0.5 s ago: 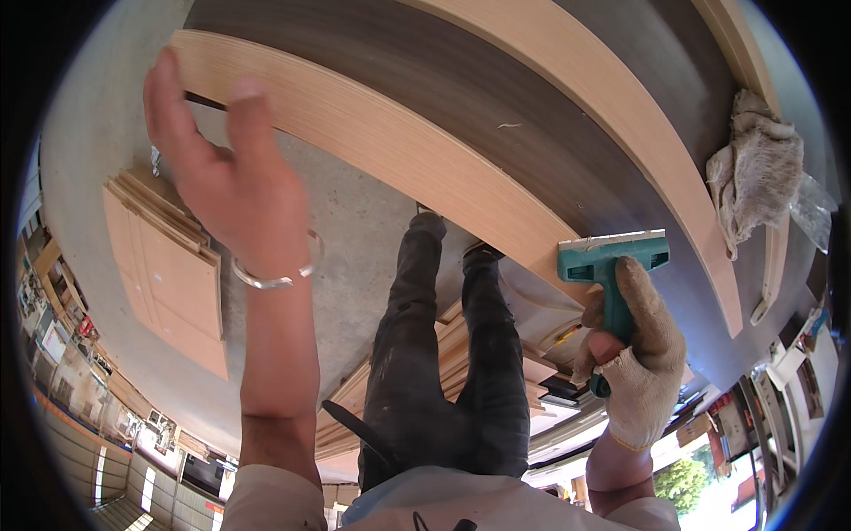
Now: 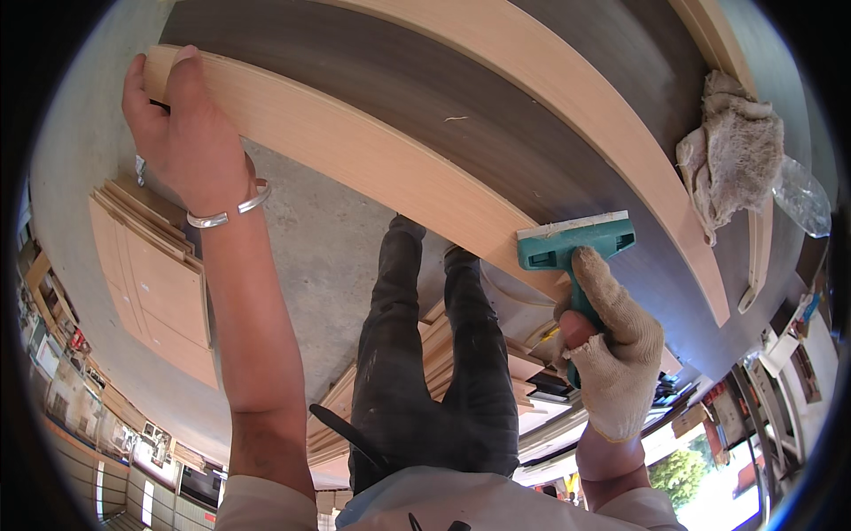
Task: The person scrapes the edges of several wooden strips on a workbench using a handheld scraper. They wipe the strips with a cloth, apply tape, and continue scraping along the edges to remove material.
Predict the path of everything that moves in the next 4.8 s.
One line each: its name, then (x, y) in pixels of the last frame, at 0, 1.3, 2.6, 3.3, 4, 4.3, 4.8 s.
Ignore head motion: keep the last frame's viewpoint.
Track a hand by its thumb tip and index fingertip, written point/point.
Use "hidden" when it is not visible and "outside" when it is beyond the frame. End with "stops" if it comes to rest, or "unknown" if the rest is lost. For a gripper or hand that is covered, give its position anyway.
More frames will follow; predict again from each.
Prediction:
teal handheld scraper: (577, 250) (555, 244) (542, 243) (529, 234) (505, 212) (497, 204) (486, 197)
long light wooden strip: (406, 179) (411, 187) (402, 184) (390, 179) (381, 170) (378, 167) (374, 162)
right hand: (571, 325)/(578, 252) (551, 322)/(541, 256) (541, 327)/(524, 249) (531, 323)/(506, 245) (520, 313)/(488, 220) (511, 310)/(478, 218) (499, 296)/(464, 206)

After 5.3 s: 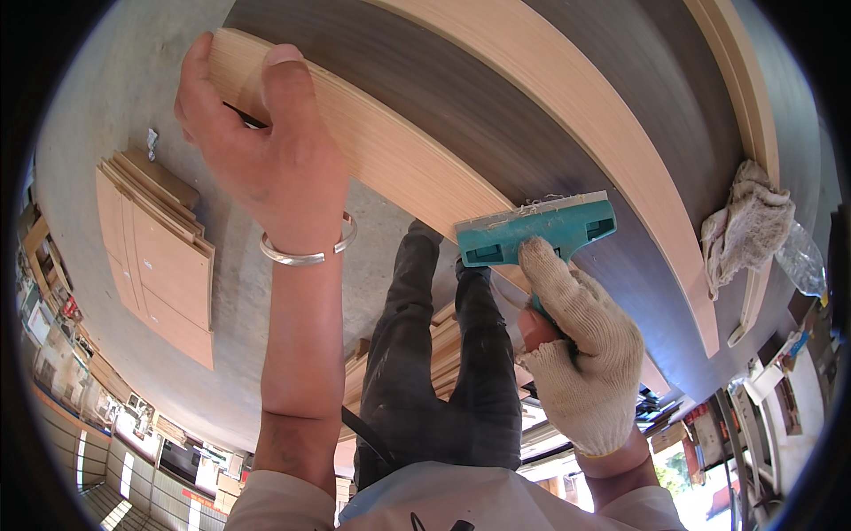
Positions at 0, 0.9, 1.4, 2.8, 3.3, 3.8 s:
teal handheld scraper: (537, 236) (518, 217) (502, 203) (427, 139) (366, 89) (438, 180)
long light wooden strip: (449, 198) (441, 185) (435, 174) (393, 174) (381, 152) (394, 142)
left hand: (278, 50)/(213, 43) (287, 50)/(216, 41) (278, 53)/(217, 38) (248, 99)/(202, 59) (239, 108)/(228, 64) (252, 110)/(219, 74)
right hand: (539, 331)/(525, 254) (522, 315)/(502, 229) (507, 307)/(484, 211) (431, 250)/(409, 157) (374, 195)/(356, 105) (449, 293)/(418, 196)

